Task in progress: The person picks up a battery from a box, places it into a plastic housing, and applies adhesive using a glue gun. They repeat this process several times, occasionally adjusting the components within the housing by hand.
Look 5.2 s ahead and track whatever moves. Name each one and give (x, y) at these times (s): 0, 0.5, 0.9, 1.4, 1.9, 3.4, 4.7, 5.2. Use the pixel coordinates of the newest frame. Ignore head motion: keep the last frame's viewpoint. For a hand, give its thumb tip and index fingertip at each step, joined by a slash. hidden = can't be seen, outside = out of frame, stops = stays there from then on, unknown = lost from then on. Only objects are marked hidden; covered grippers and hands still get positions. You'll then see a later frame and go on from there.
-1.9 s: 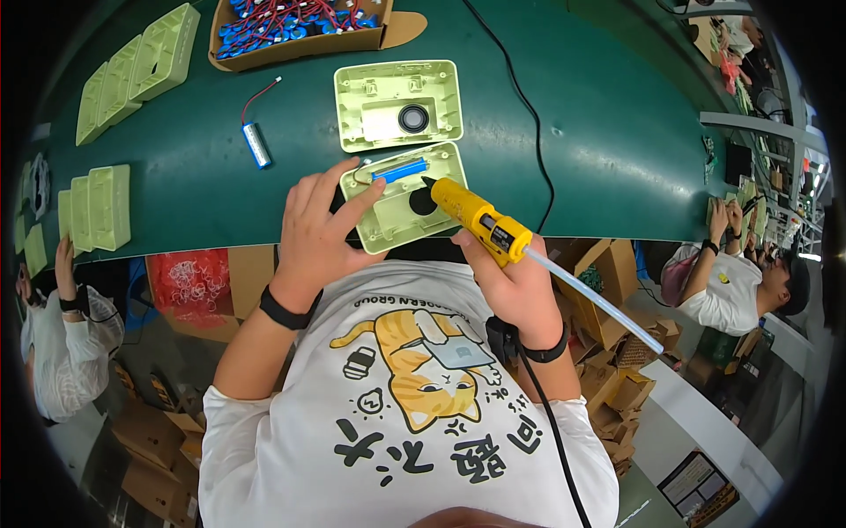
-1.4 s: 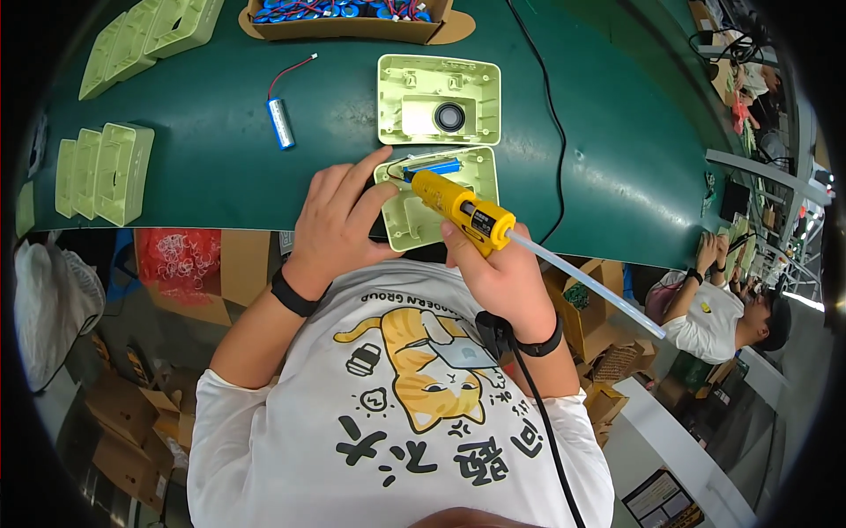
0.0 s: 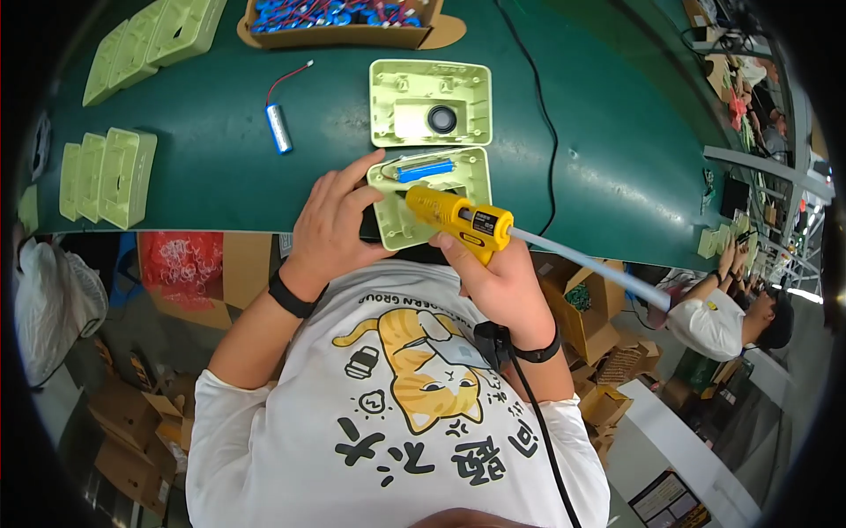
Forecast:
yellow hot glue gun: (459, 218) (574, 269) (586, 241) (453, 154) (464, 154) (496, 183) (488, 188) (486, 190)
light green plastic housing: (430, 197) (572, 179) (667, 191) stops
light green plastic housing: (431, 103) (431, 103) (428, 100) (417, 148) (420, 151) (415, 174) (406, 170) (406, 170)
blue battery with wire lead: (424, 170) (596, 171) (691, 194) hidden hidden hidden hidden hidden
blue battery with wire lead: (278, 129) (278, 129) (278, 129) (278, 129) (278, 129) (278, 129) (316, 138) (396, 151)
left hand: (395, 236)/(378, 193) (536, 212)/(550, 177) (399, 151)/(412, 103) (393, 184)/(368, 106) (395, 186)/(371, 111) (388, 223)/(379, 140) (289, 142)/(291, 131) (366, 149)/(356, 146)
right hand: (450, 238)/(446, 227) (566, 293)/(538, 287) (578, 258)/(558, 255) (434, 174)/(424, 164) (446, 169)/(433, 167) (476, 201)/(465, 187) (473, 203)/(460, 179) (469, 203)/(459, 180)

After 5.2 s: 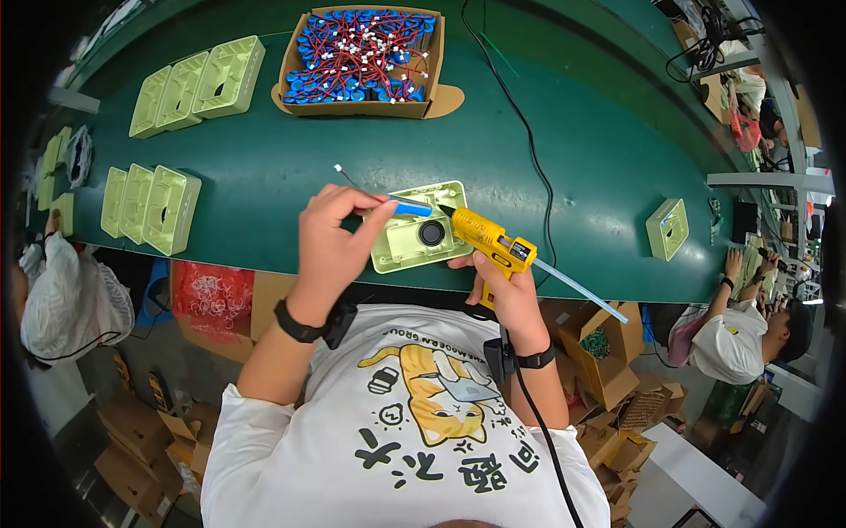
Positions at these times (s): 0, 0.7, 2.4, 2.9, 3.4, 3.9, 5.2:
yellow hot glue gun: (490, 242) (485, 240) (483, 239) (482, 241) (457, 228) (445, 224) (450, 230)
left hand: (384, 206)/(376, 203) (395, 203)/(380, 212) (400, 200)/(409, 155) (384, 205)/(390, 192) (383, 213)/(392, 205) (402, 261)/(394, 228) (405, 258)/(394, 229)
right hand: (475, 254)/(467, 234) (469, 253)/(464, 236) (464, 250)/(461, 243) (462, 254)/(462, 248) (444, 248)/(441, 238) (431, 244)/(430, 241) (436, 246)/(437, 244)

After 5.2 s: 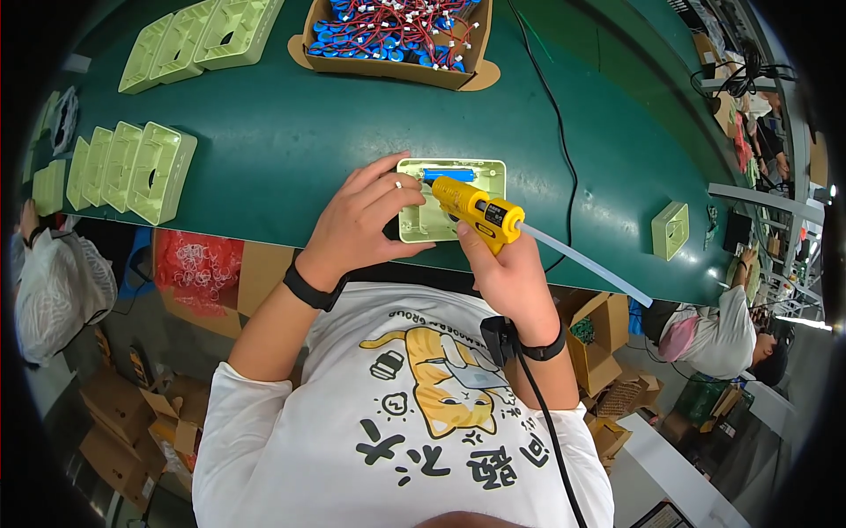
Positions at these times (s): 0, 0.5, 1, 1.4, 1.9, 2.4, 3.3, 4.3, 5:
yellow hot glue gun: (476, 210) (492, 211) (591, 281) (590, 261) (586, 223) (583, 216) (578, 214) (575, 209) (571, 210)
light green plastic housing: (451, 201) (452, 195) (583, 174) (678, 187) stops
light green plastic housing: (123, 166) (123, 166) (123, 166) (123, 166) (106, 178) (171, 177) (433, 226) stops
light green plastic housing: (161, 173) (161, 173) (161, 173) (161, 173) (157, 171) (237, 152) (457, 145) stops
blue battery with wire lead: (448, 174) (456, 173) (593, 159) (685, 179) stops
left hand: (423, 234)/(416, 203) (425, 231)/(411, 163) (560, 197)/(582, 141) (539, 197)/(580, 176) (146, 169)/(134, 157) (194, 168)/(205, 152) (446, 73)/(443, 61) outside outside
right hand: (462, 225)/(459, 222) (482, 227)/(467, 222) (585, 301)/(564, 300) (586, 276)/(565, 274) (575, 226)/(561, 222) (570, 217)/(558, 214) (566, 218)/(555, 214) (561, 214)/(551, 208) (561, 215)/(549, 210)

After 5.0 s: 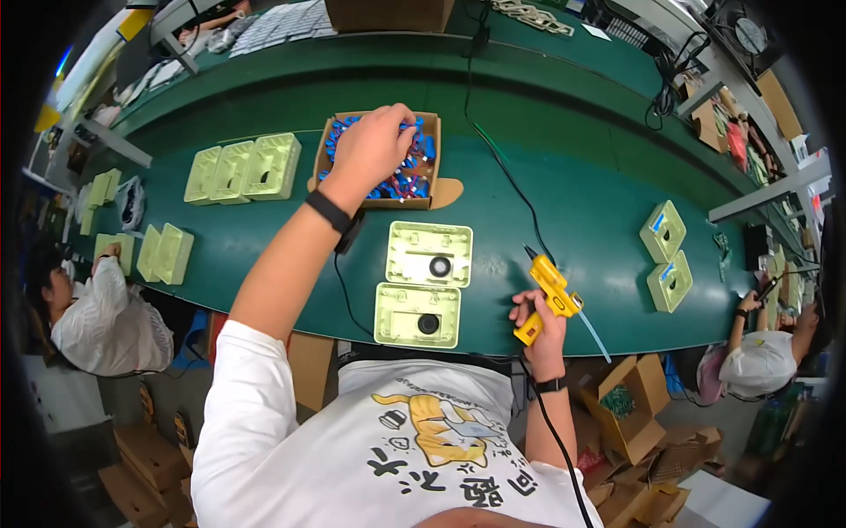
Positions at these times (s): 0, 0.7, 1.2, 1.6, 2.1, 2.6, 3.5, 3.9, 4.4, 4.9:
yellow hot glue gun: (550, 288) (551, 284) (463, 318) (437, 307) (448, 312) (443, 312) (472, 336) (467, 336) (478, 333) (479, 334)
blue battery with wire lead: hidden hidden (429, 119) (328, 184) (336, 240) (381, 278) (411, 300) (416, 301) stops
blue battery with wire lead: hidden hidden hidden (339, 218) (323, 254) (304, 264) stops
left hand: (415, 129)/(408, 124) (420, 151)/(413, 140) (418, 136)/(409, 133) (336, 199)/(339, 211) (335, 252)/(334, 238) (375, 288)/(379, 270) (415, 313)/(402, 301) stops
right hand: (540, 295)/(530, 293) (538, 292)/(527, 289) (456, 334)/(453, 324) (431, 322)/(437, 313) (440, 331)/(443, 322) (434, 329)/(440, 317) (461, 346)/(465, 341) stops

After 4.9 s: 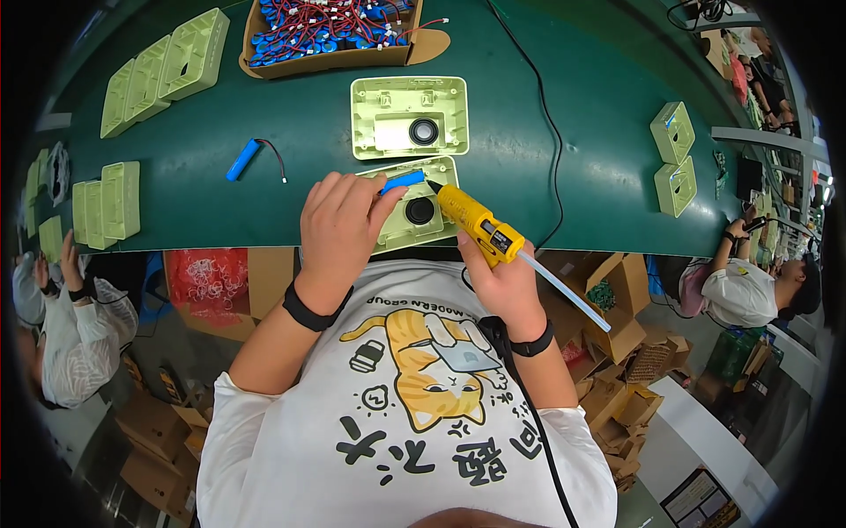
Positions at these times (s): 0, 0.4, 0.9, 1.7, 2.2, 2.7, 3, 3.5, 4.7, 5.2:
yellow hot glue gun: (478, 223) (475, 223) (470, 221) (480, 231) (502, 232) (452, 227) (453, 223) (450, 229) (583, 259) (486, 175)
light green plastic housing: (404, 206) (404, 206) (404, 206) (408, 216) (425, 209) (427, 208) (426, 205) (425, 205) (679, 201) (679, 201)
light green plastic housing: (410, 117) (410, 117) (410, 117) (410, 117) (410, 117) (410, 117) (410, 117) (410, 117) (410, 117) (419, 142)
blue battery with wire lead: (402, 181) (406, 180) (400, 180) (405, 191) (421, 184) (423, 180) (423, 180) (423, 180) (423, 180) hidden
left hand: (399, 195)/(382, 184) (394, 193)/(379, 190) (358, 208)/(383, 180) (389, 261)/(394, 204) (395, 248)/(395, 202) (399, 253)/(388, 212) (401, 250)/(387, 211) (401, 250)/(387, 211) (535, 200)/(576, 165) (398, 191)/(373, 109)
right hand: (460, 238)/(462, 230) (457, 236)/(460, 228) (455, 234)/(459, 228) (459, 242)/(463, 237) (479, 251)/(483, 235) (436, 246)/(444, 237) (436, 243)/(445, 234) (438, 247)/(446, 240) (570, 271)/(551, 266) (473, 193)/(454, 176)

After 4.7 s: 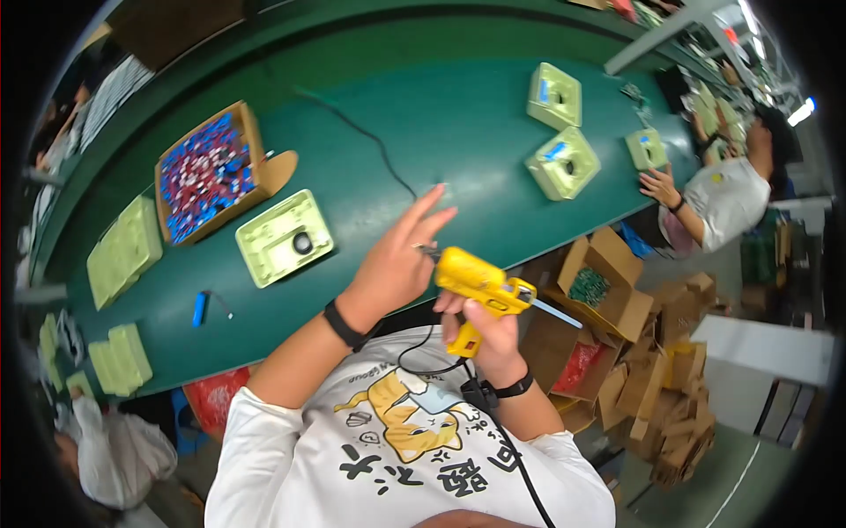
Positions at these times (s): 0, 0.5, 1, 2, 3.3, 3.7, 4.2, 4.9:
yellow hot glue gun: (481, 286) (365, 254) (342, 255) (374, 258) (348, 258) (367, 253) (398, 252) hidden
light green plastic housing: (284, 238) (309, 250) (325, 269) stops
blue battery with wire lead: (200, 309) (200, 309) (200, 309) (200, 309) (208, 302) (214, 285) (283, 257) (310, 252)
left hand: (430, 250)/(440, 205) (316, 291)/(264, 240) (327, 305)/(280, 260) (330, 303)/(281, 257) (215, 299)/(205, 283) (231, 285)/(222, 268) (305, 257)/(289, 253) (313, 252)/(297, 263)
right hand: (471, 304)/(452, 307) (356, 275)/(346, 264) (335, 274)/(336, 273) (368, 274)/(382, 278) (340, 280)/(349, 287) (358, 271)/(357, 271) (387, 270)/(380, 255) unknown

